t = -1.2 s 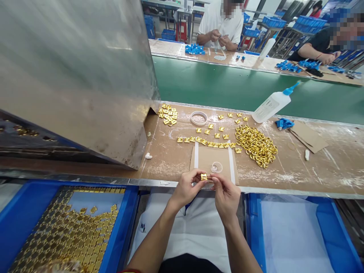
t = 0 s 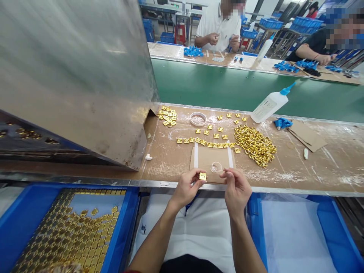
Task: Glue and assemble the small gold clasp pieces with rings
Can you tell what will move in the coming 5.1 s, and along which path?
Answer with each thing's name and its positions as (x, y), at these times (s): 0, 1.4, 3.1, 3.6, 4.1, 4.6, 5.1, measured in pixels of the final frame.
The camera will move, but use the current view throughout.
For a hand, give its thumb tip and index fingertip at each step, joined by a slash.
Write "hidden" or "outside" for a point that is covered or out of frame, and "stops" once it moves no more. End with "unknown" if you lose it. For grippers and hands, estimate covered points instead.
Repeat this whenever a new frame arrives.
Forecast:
gold square clasp plate: (202, 176) (173, 218) (48, 251) (141, 206) (194, 187) (183, 186) (180, 183)
gold ring: hidden hidden hidden (143, 208) (208, 186) (187, 184) (184, 181)
left hand: (206, 179)/(206, 174) (175, 228)/(182, 202) (39, 262)/(65, 229) (138, 217)/(147, 195) (197, 194)/(197, 177) (186, 195)/(187, 179) (184, 190)/(184, 177)
right hand: (228, 171)/(221, 171) (172, 222)/(175, 223) outside (146, 209)/(147, 202) (209, 184)/(204, 180) (189, 184)/(187, 182) (187, 182)/(182, 183)

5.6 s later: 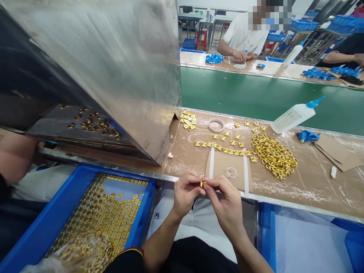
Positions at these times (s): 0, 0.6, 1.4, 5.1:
gold square clasp plate: (201, 184) (194, 189) (183, 188) hidden
gold ring: (202, 183) (197, 187) (186, 187) hidden
left hand: (207, 191)/(203, 181) (193, 194)/(194, 187) (183, 185)/(187, 192) (164, 202)/(169, 198)
right hand: (205, 183)/(202, 185) (199, 188)/(197, 192) (191, 190)/(188, 189) unknown

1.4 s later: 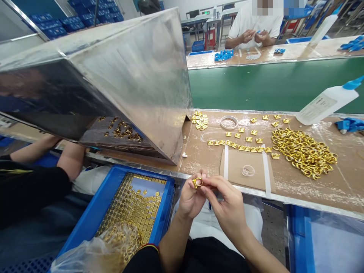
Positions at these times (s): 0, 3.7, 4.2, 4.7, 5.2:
gold square clasp plate: (195, 183) hidden hidden (214, 206) (222, 207)
gold ring: (198, 182) hidden hidden (218, 204) (229, 208)
left hand: (195, 180)/(200, 187) (178, 194)/(183, 192) unknown

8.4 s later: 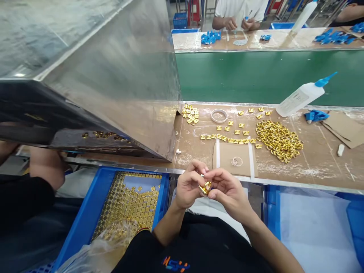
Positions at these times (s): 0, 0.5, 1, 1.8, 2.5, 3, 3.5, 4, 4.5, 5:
gold square clasp plate: (203, 190) (199, 187) (200, 190) (195, 188) (220, 149) (231, 133) stops
gold ring: (208, 186) (203, 184) (204, 187) (199, 186) (222, 148) (231, 131) stops
gold square clasp plate: hidden hidden hidden hidden hidden hidden hidden (207, 188) (230, 181) (232, 172)
left hand: (210, 194)/(204, 190) (205, 191)/(198, 188) (206, 198)/(198, 191) (206, 194)/(198, 190) (163, 177)/(163, 180) (155, 184)/(151, 183) (150, 180)/(149, 181) (207, 185)/(204, 184) (235, 187)/(233, 180) (237, 175)/(234, 171)
right hand: (207, 194)/(206, 179) (204, 190)/(205, 177) (206, 200)/(206, 182) (204, 195)/(206, 176) (233, 134)/(231, 127) unknown

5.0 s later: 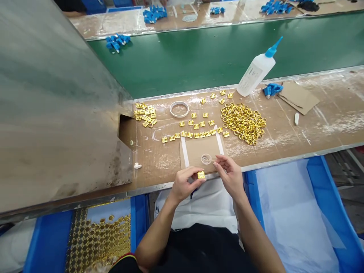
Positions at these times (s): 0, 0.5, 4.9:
left hand: (206, 179)/(204, 173) (202, 176)/(201, 171) outside
right hand: (214, 162)/(214, 158) (210, 154)/(204, 157) outside

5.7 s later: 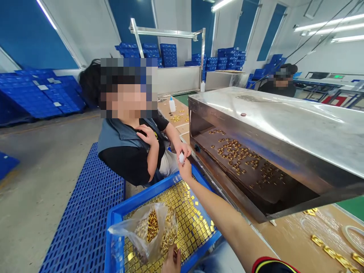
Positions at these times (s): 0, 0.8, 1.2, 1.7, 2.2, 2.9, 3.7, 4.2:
gold square clasp plate: hidden (238, 243) (299, 262) (300, 256) stops
small white glue bottle: (181, 158) outside hidden hidden outside outside outside outside
left hand: (175, 252)/(181, 249) (243, 249)/(237, 239) (306, 269)/(298, 258) (308, 263)/(299, 252) stops
right hand: (176, 159)/(178, 158) outside outside outside outside outside outside outside

